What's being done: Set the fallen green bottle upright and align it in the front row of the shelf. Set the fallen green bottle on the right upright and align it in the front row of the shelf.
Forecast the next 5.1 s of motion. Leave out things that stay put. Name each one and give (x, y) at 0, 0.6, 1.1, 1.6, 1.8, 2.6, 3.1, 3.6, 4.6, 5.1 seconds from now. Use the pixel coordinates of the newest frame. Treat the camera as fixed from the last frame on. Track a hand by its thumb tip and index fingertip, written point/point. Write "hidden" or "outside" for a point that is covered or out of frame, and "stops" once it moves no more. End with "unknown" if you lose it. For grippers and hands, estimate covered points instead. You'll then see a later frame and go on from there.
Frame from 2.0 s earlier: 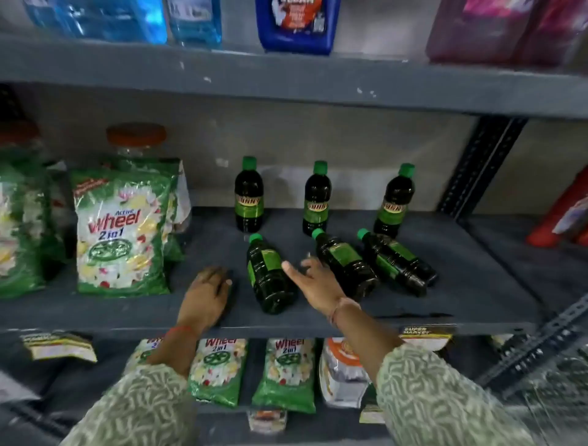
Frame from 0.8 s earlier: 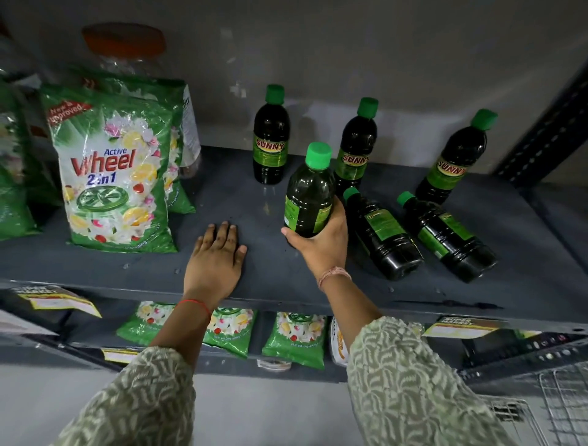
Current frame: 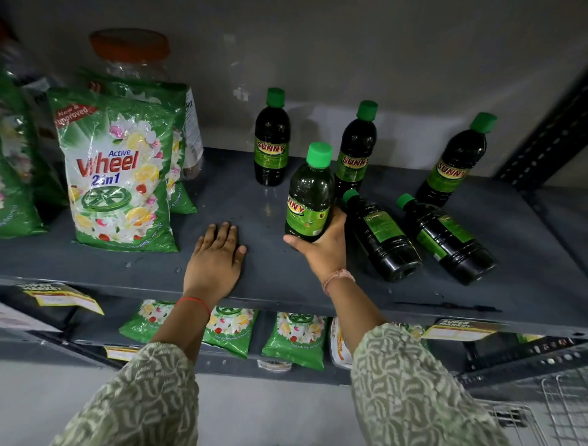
dark bottle with green cap: (311, 195) (308, 196) (312, 240) stops
dark bottle with green cap: (380, 235) (380, 235) (380, 235) (374, 228) (371, 220) (375, 204) (368, 205) (371, 209) (374, 246) (374, 246)
dark bottle with green cap: (447, 239) (447, 239) (447, 239) (447, 239) (447, 239) (447, 239) (447, 239) (447, 239) (439, 235) (433, 205)
left hand: (241, 244)/(232, 222) (243, 247)/(237, 223) (244, 248)/(236, 225) (262, 249)/(256, 226) (263, 249)/(255, 227) (263, 250)/(256, 227) (263, 249)/(256, 228) (262, 251)/(256, 228) (266, 255)/(259, 233) (267, 256)/(260, 232)
right hand: (284, 237)/(321, 209) (283, 242)/(315, 214) (285, 288)/(322, 263) (360, 239)/(406, 216) (356, 234)/(391, 223) (354, 242)/(384, 217) (358, 251)/(368, 216) (345, 251)/(372, 232) (427, 255)/(464, 228) (408, 238)/(450, 232)

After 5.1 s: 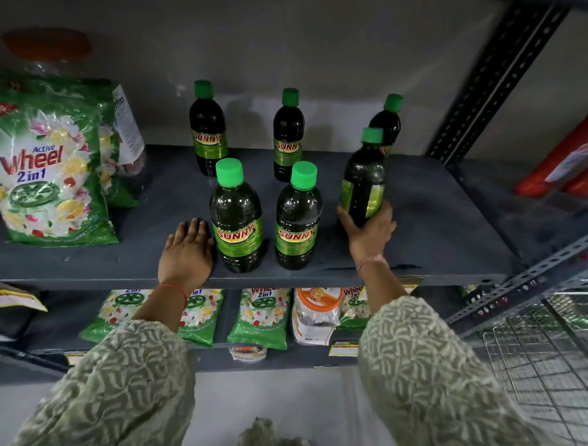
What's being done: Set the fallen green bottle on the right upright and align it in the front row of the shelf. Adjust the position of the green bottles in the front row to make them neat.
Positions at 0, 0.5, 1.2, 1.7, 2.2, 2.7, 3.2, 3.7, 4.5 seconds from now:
dark bottle with green cap: (298, 218) (298, 218) (298, 218) (298, 218) (298, 218) (298, 218) (298, 218) (294, 218) (312, 221)
dark bottle with green cap: (364, 181) (362, 185) (352, 186) (348, 187) (357, 216) (360, 219) (354, 219) (367, 221) (418, 221)
left hand: (209, 240)/(202, 218) (209, 240)/(203, 218) (210, 240)/(203, 217) (210, 237)/(202, 216) (211, 239)/(203, 218) (210, 238)/(201, 218) (287, 291)/(268, 287) (315, 262)/(286, 245) (334, 263)/(304, 246)
right hand: (335, 211)/(374, 203) (324, 215)/(381, 192) (335, 223)/(354, 203) (327, 228)/(349, 212) (338, 264)/(358, 243) (337, 267)/(359, 244) (336, 269)/(371, 232) (356, 268)/(374, 242) (401, 268)/(417, 247)

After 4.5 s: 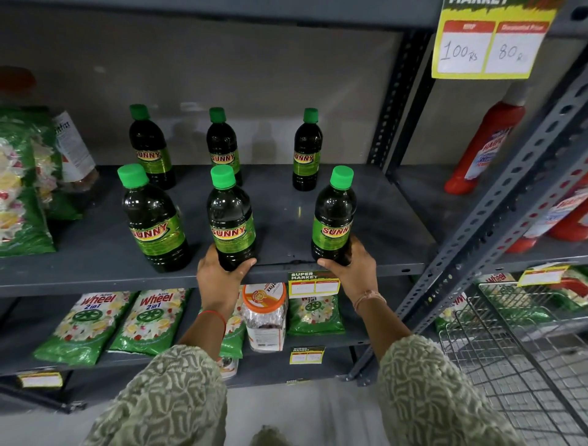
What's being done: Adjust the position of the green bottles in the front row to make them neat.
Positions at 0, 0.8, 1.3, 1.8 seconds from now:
dark bottle with green cap: (153, 222) (153, 222) (149, 222) (104, 220)
left hand: (255, 259)/(229, 246) (204, 277)/(171, 270) (177, 265)/(156, 247) (138, 262)/(115, 244)
right hand: (318, 261)/(336, 241) (278, 273)/(306, 255) (221, 268)/(245, 232) (208, 269)/(232, 235)

